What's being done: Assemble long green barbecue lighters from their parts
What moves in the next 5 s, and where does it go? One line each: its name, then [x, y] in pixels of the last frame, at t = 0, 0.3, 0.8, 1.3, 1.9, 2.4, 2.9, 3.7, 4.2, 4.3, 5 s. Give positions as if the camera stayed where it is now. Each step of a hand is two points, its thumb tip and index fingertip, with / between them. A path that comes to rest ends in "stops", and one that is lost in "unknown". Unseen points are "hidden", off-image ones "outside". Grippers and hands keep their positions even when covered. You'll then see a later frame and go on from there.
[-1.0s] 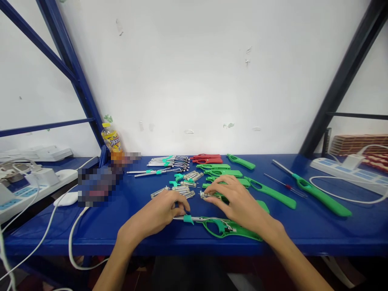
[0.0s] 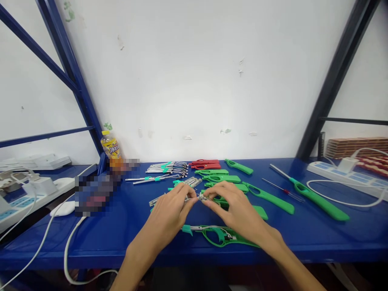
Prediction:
clear gas cartridge: [209, 197] [211, 198] [205, 209] [207, 195] [206, 195] [206, 196] [207, 201] [219, 180] stops
left hand: [195, 197]/[195, 202] [193, 195]/[196, 201] [192, 192]/[198, 198] [196, 191]/[201, 194] [197, 189]/[202, 195] [197, 190]/[201, 194] [198, 193]/[205, 198] [150, 187]/[148, 177] [157, 197]/[160, 196] [156, 199]/[160, 199] [153, 192]/[158, 196]
right hand: [205, 202]/[204, 199] [206, 202]/[205, 201] [200, 209]/[202, 212] [205, 198]/[205, 201] [205, 199]/[206, 203] [205, 200]/[207, 206] [203, 208]/[208, 214] [216, 185]/[217, 186] [219, 180]/[219, 181] stops

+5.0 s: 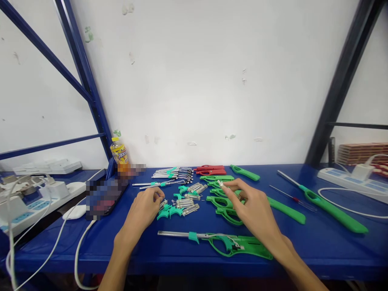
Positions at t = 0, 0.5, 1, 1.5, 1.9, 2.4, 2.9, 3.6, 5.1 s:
clear gas cartridge: [225, 186] [226, 186] [225, 187] [225, 188] [223, 190] [219, 200] [219, 201] [243, 185] [243, 216]
clear gas cartridge: [190, 210] [190, 210] [193, 211] [202, 216] [202, 215] [202, 215] [202, 215] [202, 215] hidden
left hand: [159, 197]/[164, 201] [187, 208]/[188, 210] [188, 211]/[189, 214] [198, 215]/[198, 216] [182, 200]/[187, 203] [204, 192]/[206, 205] [210, 200]/[209, 203] [233, 232]/[239, 241] [223, 219]/[233, 227]
right hand: [223, 186]/[222, 189] [226, 186]/[224, 192] [225, 186]/[222, 191] [224, 187]/[222, 192] [221, 190]/[219, 190] [214, 202]/[211, 199] [215, 203]/[210, 200] [242, 186]/[235, 184] [236, 219]/[236, 221]

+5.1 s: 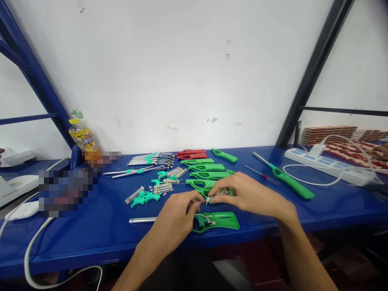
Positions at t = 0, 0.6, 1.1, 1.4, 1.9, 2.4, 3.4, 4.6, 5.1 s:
clear gas cartridge: [217, 196] [216, 196] [216, 195] [216, 195] [216, 197] [216, 195] [216, 197] [215, 218] [215, 219]
left hand: [199, 201]/[208, 207] [198, 200]/[205, 207] [199, 199]/[206, 206] [199, 199]/[207, 205] [198, 199]/[205, 205] [197, 199]/[202, 208] [193, 197]/[200, 197] [195, 225]/[205, 219] [195, 224]/[205, 218]
right hand: [210, 200]/[210, 202] [208, 201]/[209, 202] [209, 199]/[209, 201] [209, 201]/[209, 201] [207, 202]/[208, 202] [209, 201]/[210, 202] [209, 200]/[209, 201] [217, 217]/[212, 218] [217, 218]/[211, 216]

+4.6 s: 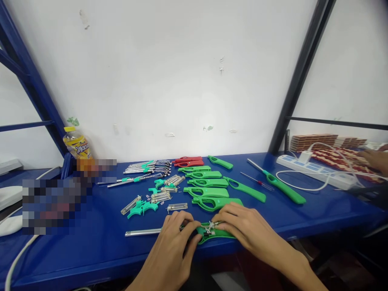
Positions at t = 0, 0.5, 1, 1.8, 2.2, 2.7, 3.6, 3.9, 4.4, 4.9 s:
green lighter cover shell: [246, 190] [246, 190] [246, 190] [246, 190] [246, 190] [246, 190] [246, 190] [247, 190] [253, 183] [208, 232]
left hand: [195, 235]/[205, 228] [194, 234]/[205, 227] [194, 234]/[203, 230] [193, 235]/[203, 227] [197, 238]/[201, 227] [195, 238]/[199, 225] [191, 242]/[198, 226] [175, 232]/[180, 219] [169, 227]/[175, 217] [169, 229]/[176, 211]
right hand: [217, 225]/[212, 227] [217, 227]/[211, 225] [216, 228]/[209, 226] [217, 226]/[209, 224] [216, 249]/[205, 227] [215, 251]/[204, 230] [214, 241]/[209, 222] [245, 192]/[241, 192] [257, 186]/[256, 183] [220, 237]/[212, 226]

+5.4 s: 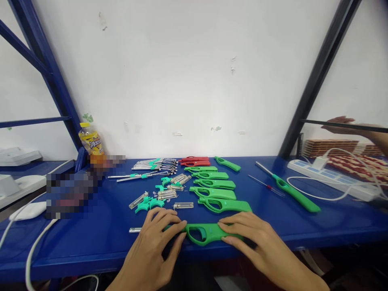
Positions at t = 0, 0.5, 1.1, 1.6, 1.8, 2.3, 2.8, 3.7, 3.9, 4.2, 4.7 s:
green lighter body with metal nozzle: [201, 235] [201, 234] [206, 238] [210, 246] [213, 246] [218, 244] [216, 244] [212, 243] [213, 240] [220, 220] [287, 183]
green lighter cover shell: [213, 232] [213, 232] [217, 235] [222, 244] [225, 242] [230, 241] [229, 240] [225, 240] [226, 237] [233, 220] [300, 191]
left hand: [180, 232]/[191, 223] [166, 236]/[178, 220] [174, 232]/[184, 226] [174, 240]/[190, 232] [173, 242]/[192, 234] [184, 240]/[201, 234] [185, 238]/[200, 224] [187, 243]/[202, 231] [190, 240]/[203, 225] [175, 233]/[194, 220] [168, 228]/[181, 233]
right hand: [225, 240]/[217, 231] [225, 240]/[222, 237] [227, 245]/[216, 225] [230, 258]/[221, 233] [230, 257]/[221, 235] [233, 256]/[224, 238] [230, 251]/[225, 231] [230, 254]/[223, 236] [229, 248]/[224, 235] [237, 227]/[230, 214] [304, 199]/[295, 183]

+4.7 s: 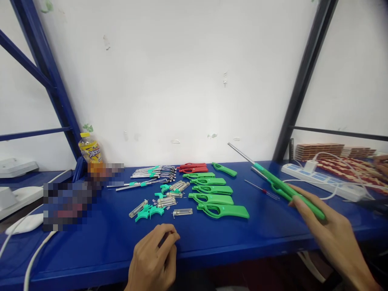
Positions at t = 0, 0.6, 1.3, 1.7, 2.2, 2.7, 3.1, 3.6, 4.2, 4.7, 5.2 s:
green lighter body with metal nozzle: [279, 187] [188, 235] [177, 232] [172, 236] [175, 235] [176, 238] stops
green lighter cover shell: [290, 193] [199, 237] [188, 234] [184, 238] [186, 237] [187, 239] stops
tiny screw: hidden hidden hidden [190, 202] [209, 217] [208, 216] [209, 218] [205, 218] [207, 215] [205, 216] [207, 223]
left hand: [168, 235]/[181, 239] [169, 241]/[185, 221] [172, 239]/[177, 220] [171, 241]/[175, 226] [172, 239]/[178, 221] [183, 246]/[199, 227] [180, 243]/[194, 227] stops
right hand: [294, 201]/[286, 187] [207, 216]/[205, 222] [181, 198]/[180, 189] [194, 195]/[194, 202] [209, 214]/[212, 221] [209, 213]/[213, 222] [210, 220]/[209, 226] [210, 219]/[211, 224] [211, 217]/[203, 213] [211, 216]/[201, 215] [210, 220]/[208, 225]

